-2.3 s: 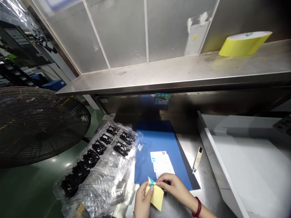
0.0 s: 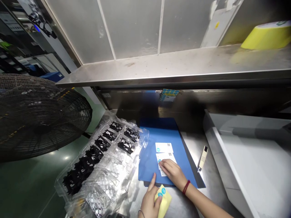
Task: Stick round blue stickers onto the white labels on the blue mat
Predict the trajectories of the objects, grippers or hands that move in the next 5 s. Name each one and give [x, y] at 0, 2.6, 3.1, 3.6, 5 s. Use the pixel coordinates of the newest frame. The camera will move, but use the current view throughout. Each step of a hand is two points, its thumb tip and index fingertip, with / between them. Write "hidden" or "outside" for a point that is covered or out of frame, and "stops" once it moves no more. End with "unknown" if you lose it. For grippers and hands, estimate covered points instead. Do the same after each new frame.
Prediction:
yellow sticker backing sheet: [163, 200] hidden hidden [152, 194] [159, 199]
round blue sticker: [160, 162] [161, 155] stops

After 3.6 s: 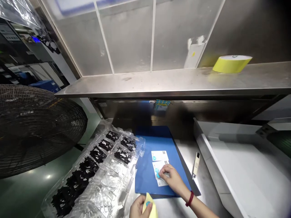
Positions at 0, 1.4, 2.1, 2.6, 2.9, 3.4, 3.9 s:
yellow sticker backing sheet: [150, 208] [157, 213] [159, 214] outside [164, 213] [159, 214] outside
round blue sticker: hidden [153, 208] [152, 197] [160, 203] [162, 196] [161, 184] [159, 183]
left hand: [152, 200]/[150, 205] [158, 205]/[156, 200] [154, 196]/[144, 179] [161, 206]/[157, 204] [159, 207]/[156, 204] [154, 207]/[151, 203] [146, 205]/[147, 209]
right hand: [157, 171]/[161, 176] [156, 172]/[158, 175] [155, 203]/[150, 195] [161, 201]/[160, 204] [164, 193]/[163, 198] [161, 180]/[162, 184] [157, 179]/[159, 182]

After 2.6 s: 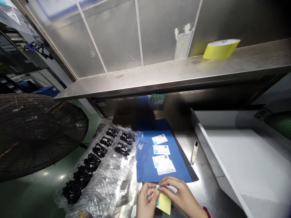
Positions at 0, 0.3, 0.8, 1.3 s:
round blue sticker: [159, 188] [161, 182] [160, 172] [160, 172]
left hand: [159, 190]/[157, 189] [158, 191]/[157, 190] [154, 192]/[152, 190] [147, 191]/[149, 195]
right hand: [159, 187]/[159, 189] [162, 180]/[161, 184] [160, 168]/[161, 172] [157, 169]/[159, 171]

